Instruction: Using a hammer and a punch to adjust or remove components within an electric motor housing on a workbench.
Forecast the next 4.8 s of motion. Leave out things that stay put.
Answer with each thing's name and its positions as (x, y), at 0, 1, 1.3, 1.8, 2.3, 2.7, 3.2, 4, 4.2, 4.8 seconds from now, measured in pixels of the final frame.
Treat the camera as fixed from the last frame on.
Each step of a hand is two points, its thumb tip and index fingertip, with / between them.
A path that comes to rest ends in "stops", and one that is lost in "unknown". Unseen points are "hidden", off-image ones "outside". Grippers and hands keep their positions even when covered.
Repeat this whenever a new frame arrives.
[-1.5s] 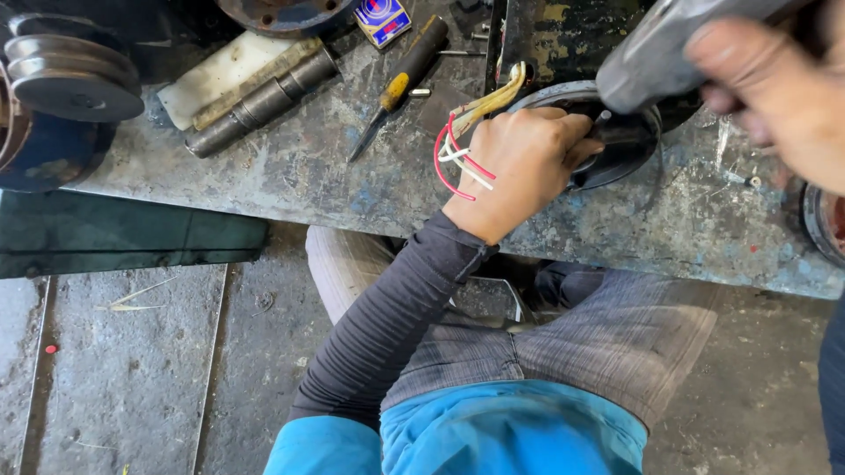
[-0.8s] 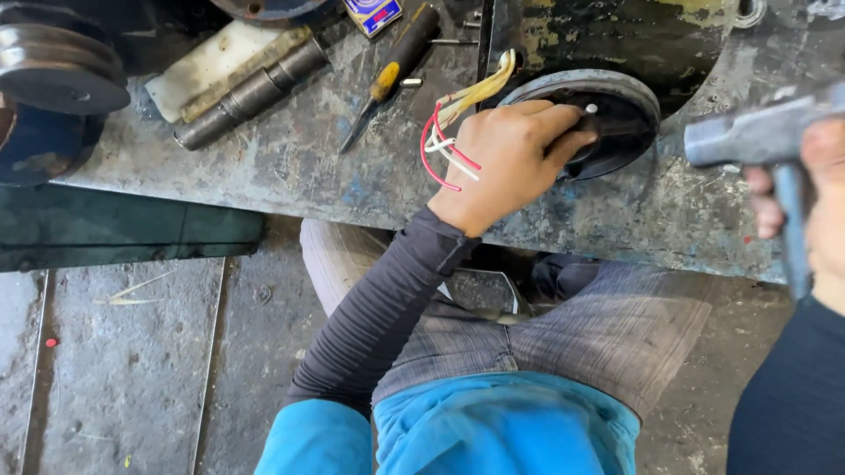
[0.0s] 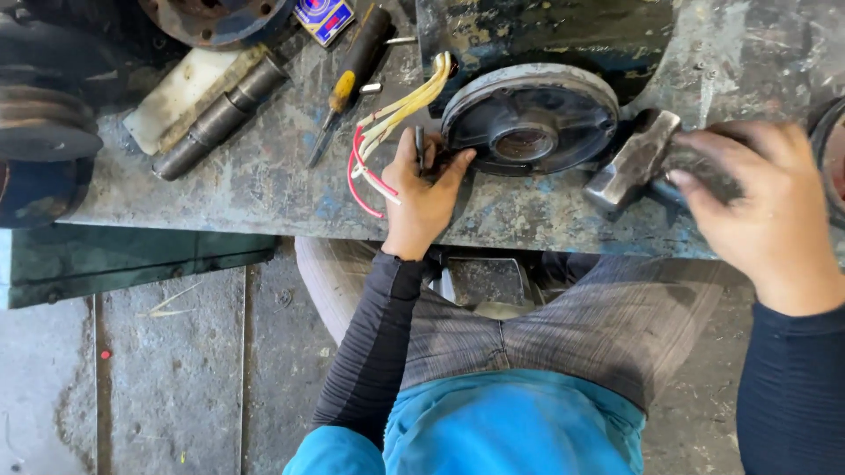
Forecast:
metal punch: (421, 150) (429, 170) (421, 161) (428, 166) (425, 163) (397, 169) (543, 148) (552, 136) (549, 129) (551, 123)
round motor end cover: (531, 121) (543, 127) (540, 125) (542, 130) (542, 125) (541, 122) (553, 120) (563, 119) stops
left hand: (468, 154)/(437, 154) (473, 148)/(431, 177) (470, 145)/(425, 175) (471, 142)/(432, 174) (471, 143)/(432, 177) (425, 166)/(419, 184) (549, 157)/(553, 135) (556, 138)/(553, 120) (555, 132)/(545, 117) (556, 132)/(547, 111)
right hand: (667, 179)/(681, 146) (595, 153)/(620, 136) (604, 154)/(616, 134) (601, 151)/(617, 143) (605, 150)/(617, 134) stops

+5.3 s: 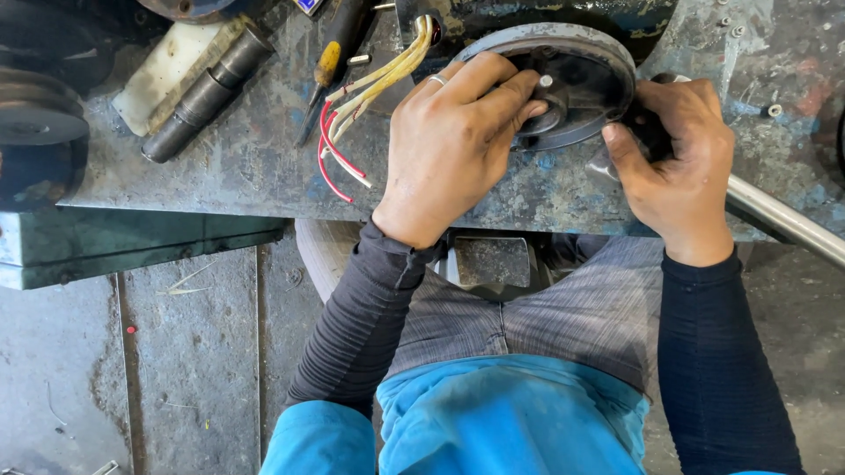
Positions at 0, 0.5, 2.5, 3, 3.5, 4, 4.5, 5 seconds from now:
steel hammer: (647, 132) (647, 132) hidden hidden (610, 19) (772, 94) (746, 129) (745, 125)
metal punch: (541, 88) (543, 87) (540, 80) (533, 86) (526, 93) (487, 89) (500, 103) (512, 94)
round motor end cover: (554, 87) (556, 86) (539, 94) stops
left hand: (543, 103)/(537, 76) (544, 102)/(538, 74) (541, 101)/(529, 78) (541, 104)/(528, 83) (540, 105)/(528, 88) (496, 98)/(489, 87) (508, 104)/(495, 89) (518, 101)/(507, 91)

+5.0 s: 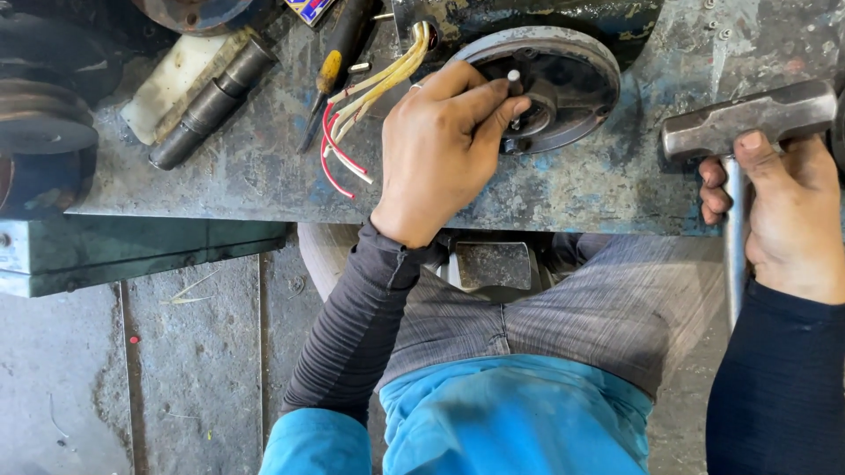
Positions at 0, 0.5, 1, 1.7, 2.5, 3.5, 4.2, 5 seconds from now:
steel hammer: (742, 123) (743, 121) (743, 121) (741, 122) outside (754, 123) (673, 145) (674, 147)
metal punch: (515, 95) (518, 90) (515, 93) (517, 90) (515, 87) (470, 101) (497, 107) (511, 99)
left hand: (521, 101)/(510, 92) (524, 98)/(513, 85) (520, 97)/(513, 88) (524, 100)/(513, 87) (530, 96)/(523, 89) (477, 100)/(469, 106) (505, 110)/(502, 116) (524, 105)/(521, 91)
right hand: (738, 129)/(744, 129) (739, 128)/(747, 116) (742, 127)/(744, 127) (733, 126)/(713, 126) (548, 24)/outside (712, 149)/(775, 115) (680, 184)/(698, 125) (686, 183)/(700, 125)

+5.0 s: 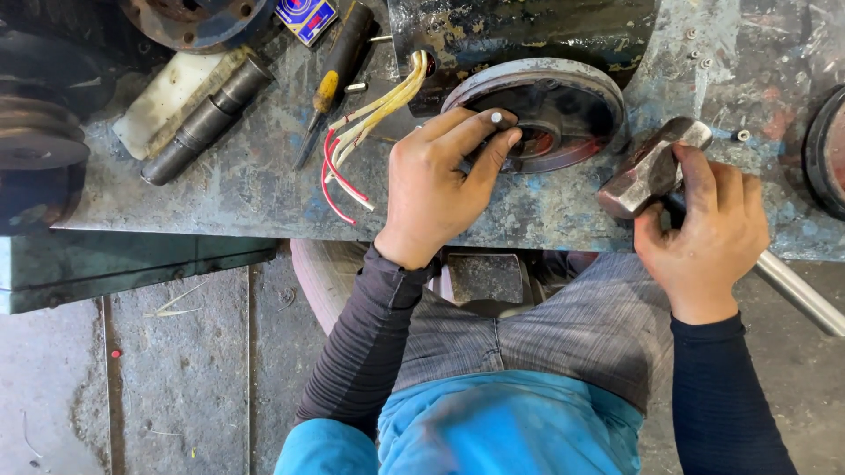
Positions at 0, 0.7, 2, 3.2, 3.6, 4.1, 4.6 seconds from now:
steel hammer: (656, 170) (656, 170) (731, 133) (597, 14) (739, 26) (740, 148) (737, 141)
metal punch: (502, 127) (507, 124) (514, 118) (529, 113) (513, 118) (426, 154) (446, 135)
round motor end cover: (535, 115) (535, 115) (535, 115) (535, 115) (535, 115) (535, 115) (567, 115)
left hand: (514, 133)/(511, 118) (516, 133)/(508, 118) (521, 130)/(504, 138) (533, 130)/(517, 122) (521, 131)/(505, 135) (469, 166)/(439, 172) (492, 141)/(449, 157)
right hand: (669, 205)/(680, 150) (673, 206)/(682, 149) (687, 173)/(717, 110) (589, 35)/outside (759, 45)/(710, 26) (759, 143)/(752, 168) (752, 138)/(740, 164)

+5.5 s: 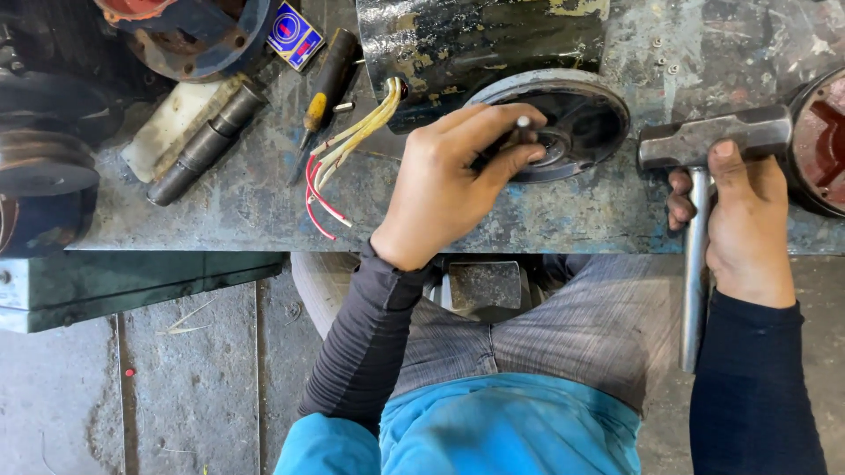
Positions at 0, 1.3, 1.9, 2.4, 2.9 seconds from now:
steel hammer: (708, 142) (708, 143) (699, 141) (700, 68) (670, 17)
metal punch: (520, 133) (546, 133) (551, 133) (542, 121) (545, 120)
right hand: (720, 138)/(715, 157) (719, 139)/(715, 152) (703, 145)/(724, 100) (677, 125)/(676, 140) (677, 41)/outside

